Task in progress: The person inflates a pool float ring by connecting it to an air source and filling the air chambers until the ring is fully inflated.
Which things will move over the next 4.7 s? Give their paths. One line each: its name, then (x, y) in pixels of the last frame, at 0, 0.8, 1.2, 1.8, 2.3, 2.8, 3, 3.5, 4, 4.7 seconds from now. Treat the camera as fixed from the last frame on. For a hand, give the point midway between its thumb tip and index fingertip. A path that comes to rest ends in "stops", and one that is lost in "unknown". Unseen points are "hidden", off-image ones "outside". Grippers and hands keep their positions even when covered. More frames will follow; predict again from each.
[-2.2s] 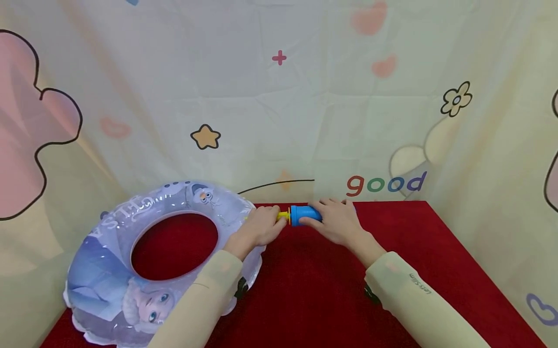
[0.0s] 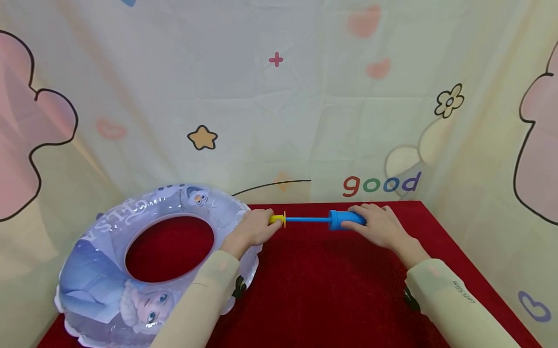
blue and yellow hand air pump: (335, 220) (302, 217) (313, 218) (339, 218) (302, 219) (317, 219) (331, 219) (336, 219) (300, 218) (333, 221)
right hand: (344, 215) (308, 213) (320, 214) (349, 214) (308, 215) (324, 214) (340, 215) (345, 216) (305, 215) (342, 218)

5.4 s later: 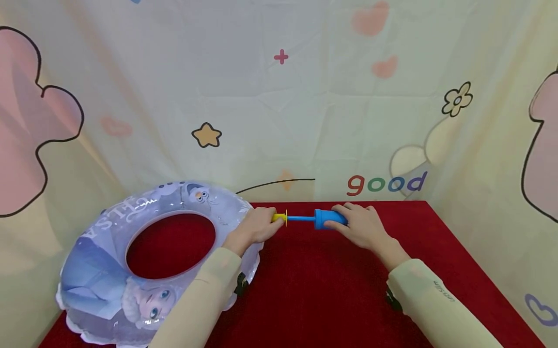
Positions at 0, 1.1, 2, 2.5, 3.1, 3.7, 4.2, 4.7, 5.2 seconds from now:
blue and yellow hand air pump: (322, 218) (344, 219) (301, 219) (333, 218) (331, 218) (302, 217) (337, 217) (334, 216) (301, 215)
right hand: (328, 215) (355, 215) (307, 216) (343, 215) (339, 214) (308, 213) (346, 213) (341, 212) (306, 211)

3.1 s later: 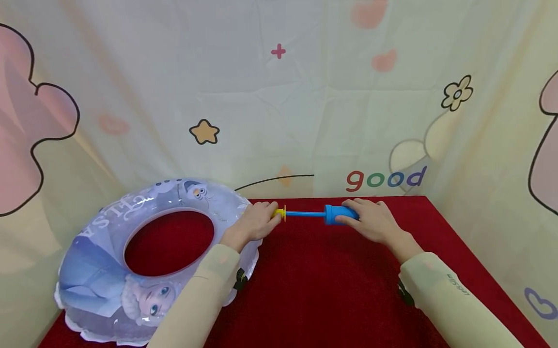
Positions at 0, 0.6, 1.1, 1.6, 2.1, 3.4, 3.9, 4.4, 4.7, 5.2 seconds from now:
blue and yellow hand air pump: (330, 215) (301, 214) (335, 214) (333, 212) (300, 212) (320, 216) (309, 215) (343, 214) (341, 214) (305, 214)
right hand: (338, 210) (306, 209) (345, 210) (340, 208) (305, 208) (325, 211) (314, 210) (353, 209) (351, 210) (310, 209)

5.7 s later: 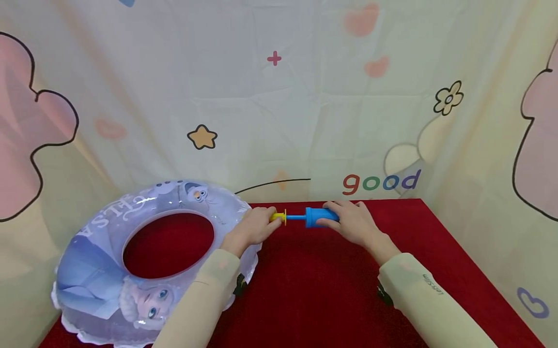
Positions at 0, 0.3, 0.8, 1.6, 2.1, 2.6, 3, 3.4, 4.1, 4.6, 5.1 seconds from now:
blue and yellow hand air pump: (315, 217) (333, 217) (337, 217) (297, 221) (298, 225) (298, 224) (303, 226) (304, 226) (311, 219) (357, 250) (354, 252)
left hand: (279, 218) (279, 218) (279, 217) (279, 219) (277, 217) (248, 213) (251, 218) stops
right hand: (321, 213) (343, 212) (347, 212) (301, 216) (282, 219) (284, 219) (290, 220) (290, 220) (299, 215) (342, 227) unknown

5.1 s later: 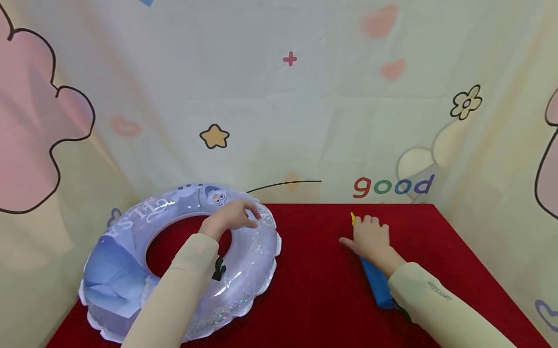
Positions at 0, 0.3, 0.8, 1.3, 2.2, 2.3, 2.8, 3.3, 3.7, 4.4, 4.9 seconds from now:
left hand: (263, 220) (262, 220) (261, 220) (262, 221) (261, 222) (260, 222) (259, 222) (249, 224) stops

